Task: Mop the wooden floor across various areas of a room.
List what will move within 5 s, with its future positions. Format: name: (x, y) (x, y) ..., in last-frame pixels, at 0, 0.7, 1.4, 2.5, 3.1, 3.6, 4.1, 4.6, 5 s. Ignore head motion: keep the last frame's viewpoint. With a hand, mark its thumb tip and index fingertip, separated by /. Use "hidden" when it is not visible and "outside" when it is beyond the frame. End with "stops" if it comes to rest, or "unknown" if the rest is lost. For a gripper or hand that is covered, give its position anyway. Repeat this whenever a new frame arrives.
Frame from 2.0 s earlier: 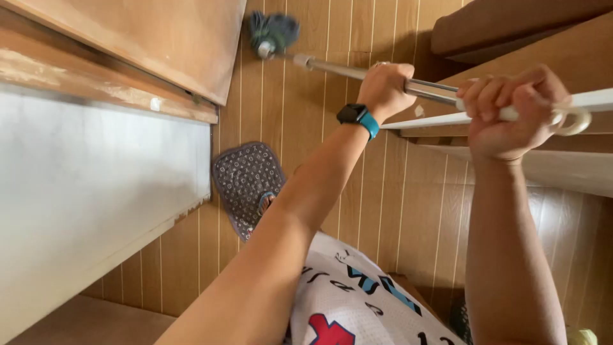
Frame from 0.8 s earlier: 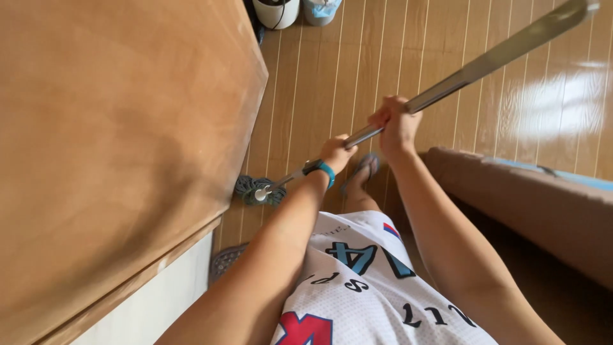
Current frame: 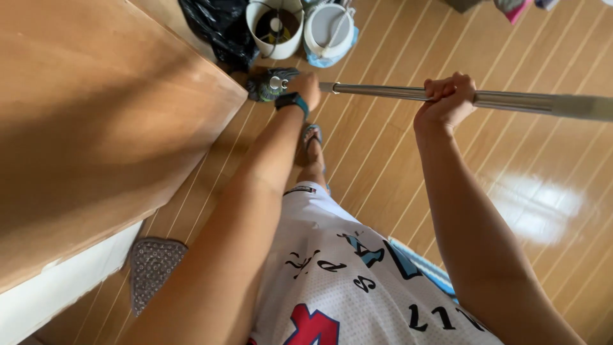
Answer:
string mop with metal handle: (383, 91) outside outside (266, 26) outside (225, 55) (235, 40) (215, 109) (256, 116)
wooden door with round knob: (96, 134) (91, 149) (145, 178) (252, 277) stops
left hand: (315, 87)/(312, 83) (226, 53)/(214, 52) (250, 62)/(243, 70) (269, 36)/(263, 36) outside (245, 2)/(246, 6) outside (224, 112)/(220, 113) (262, 114)/(265, 122)
right hand: (458, 78)/(457, 96) outside outside outside outside outside outside (206, 49)/(217, 50) (229, 38)/(246, 36)

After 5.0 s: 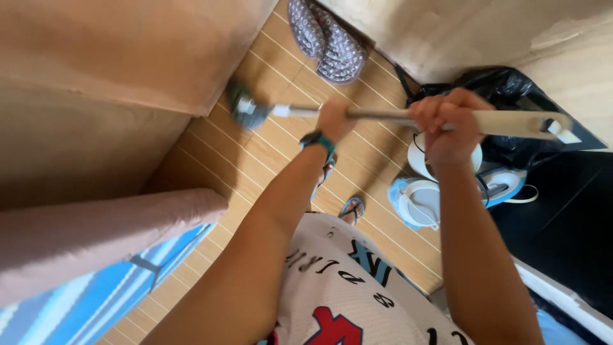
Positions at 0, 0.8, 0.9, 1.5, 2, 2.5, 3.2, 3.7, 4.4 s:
string mop with metal handle: (359, 113) (351, 85) (341, 85) (311, 81) (325, 89) (335, 112) (335, 148) (383, 149) (378, 145)
gray patterned floor mat: (326, 43) (326, 43) (326, 43) (323, 35) (321, 56) (375, 89) (384, 135) stops
left hand: (357, 116)/(349, 116) (352, 91)/(348, 89) (343, 91)/(338, 89) (309, 77)/(305, 78) (324, 90)/(319, 91) (331, 114)/(331, 109) (331, 151)/(327, 151) (379, 147)/(372, 142) (364, 145)/(359, 146)
right hand: (446, 111)/(443, 128) (366, 91)/(364, 85) (355, 91)/(353, 89) (313, 76)/(328, 60) (341, 60)/(339, 58) (397, 83)/(395, 79) (417, 139)/(432, 102) (510, 121)/(503, 146) (510, 89)/(513, 104)

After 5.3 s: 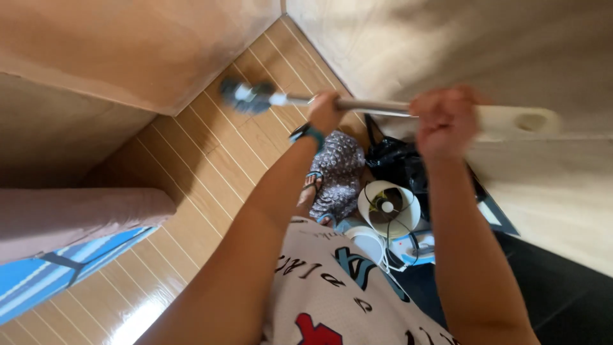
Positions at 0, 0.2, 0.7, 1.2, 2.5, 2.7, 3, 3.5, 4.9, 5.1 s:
string mop with metal handle: (347, 104) (309, 128) (391, 114) (466, 173) (360, 179) (323, 206) (406, 170) (306, 224) (350, 68) (355, 63)
left hand: (348, 106)/(340, 102) (313, 125)/(306, 121) (384, 102)/(380, 92) (460, 163)/(449, 155) (364, 164)/(352, 163) (328, 195)/(325, 190) (408, 158)/(397, 152) (320, 210)/(317, 203) (363, 57)/(355, 55) (368, 57)/(362, 59)
right hand: (453, 96)/(454, 117) (395, 106)/(397, 122) (461, 154)/(455, 168) outside/(608, 248) (485, 171)/(485, 195) (411, 186)/(419, 199) (578, 189)/(563, 220) (393, 216)/(395, 230) (373, 70)/(380, 93) (393, 42)/(401, 61)

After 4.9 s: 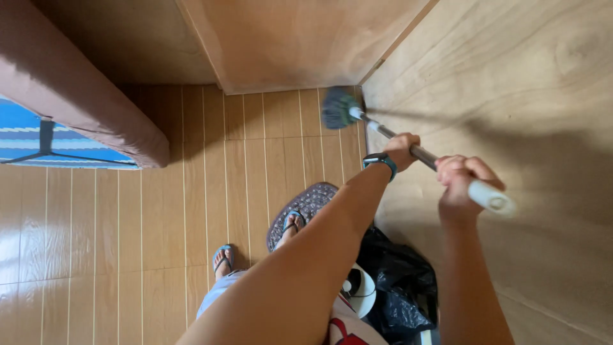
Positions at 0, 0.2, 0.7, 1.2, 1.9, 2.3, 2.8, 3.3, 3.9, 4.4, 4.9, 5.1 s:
string mop with metal handle: (421, 154) (427, 153) (241, 190) (245, 163) (89, 283) (74, 283) outside (63, 313) (166, 297) (157, 275) (210, 236) (215, 192)
left hand: (421, 153)/(416, 149) (429, 156)/(422, 155) (251, 183)/(248, 183) (281, 151)/(274, 150) (110, 248)/(114, 254) (117, 242)/(113, 240) outside (83, 276)/(83, 280) (186, 266)/(181, 272) (174, 247)/(175, 251) (225, 216)/(224, 219) (231, 167)/(229, 172)
right hand: (463, 164)/(458, 180) (480, 156)/(479, 171) (279, 156)/(285, 165) (391, 70)/(396, 83) (57, 275)/(77, 280) (51, 310)/(74, 308) outside (38, 339)/(63, 339) (146, 263)/(164, 269) (100, 214)/(138, 209) (181, 169)/(199, 174) (226, 127)/(245, 136)

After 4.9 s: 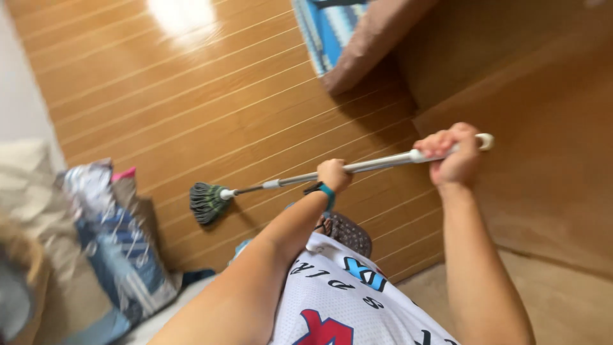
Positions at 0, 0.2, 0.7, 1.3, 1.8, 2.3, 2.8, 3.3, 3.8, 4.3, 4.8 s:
string mop with metal handle: (352, 168) (412, 159) (359, 169) (464, 156) (542, 272) (497, 257) (484, 311) (515, 341) (381, 175) (446, 85) (530, 13)
wooden door with round knob: (546, 158) (546, 158) (546, 158) (546, 158) (546, 158) (546, 158) (546, 158) (546, 158) (546, 158) (546, 158) outside
left hand: (351, 170)/(347, 170) (409, 160)/(402, 159) (354, 168)/(351, 166) (449, 154)/(451, 148) (526, 269)/(513, 262) (474, 253)/(473, 248) (467, 304)/(463, 299) (498, 340)/(492, 331) (374, 176)/(369, 171) (448, 88)/(439, 86) (531, 20)/(520, 23)
right hand: (455, 130)/(455, 145) (564, 158)/(557, 175) (465, 180)/(458, 193) (548, 195)/(535, 199) outside outside outside outside (459, 202)/(451, 203) (467, 95)/(469, 89) (559, 12)/outside

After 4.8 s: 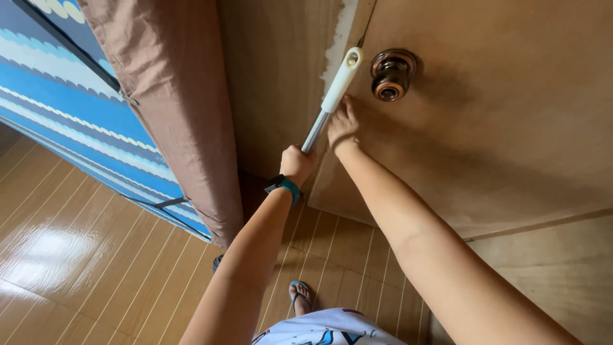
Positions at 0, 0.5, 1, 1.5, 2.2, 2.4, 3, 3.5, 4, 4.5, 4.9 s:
string mop with metal handle: (308, 146) (306, 152) (313, 187) (326, 204) (459, 167) (450, 154) (492, 165) (382, 107) (389, 59) (343, 3) outside
wooden door with round knob: (469, 120) (444, 135) (546, 324) (546, 324) (546, 324) (546, 324) (546, 324) (546, 324) hidden hidden hidden
left hand: (313, 151)/(309, 152) (310, 157)/(306, 158) (314, 198)/(309, 192) (323, 216)/(321, 207) (449, 183)/(449, 174) (439, 169)/(439, 163) (479, 180)/(481, 172) (362, 126)/(366, 120) (374, 78)/(374, 73) (337, 24)/(334, 20) (304, 4)/(298, 3)
right hand: (326, 117)/(326, 102) (323, 138)/(330, 129) (315, 198)/(320, 194) (359, 159)/(360, 169) (538, 127)/(534, 145) (523, 136)/(519, 143) (585, 161)/(578, 170) (426, 93)/(424, 97) (418, 34)/(414, 38) outside outside

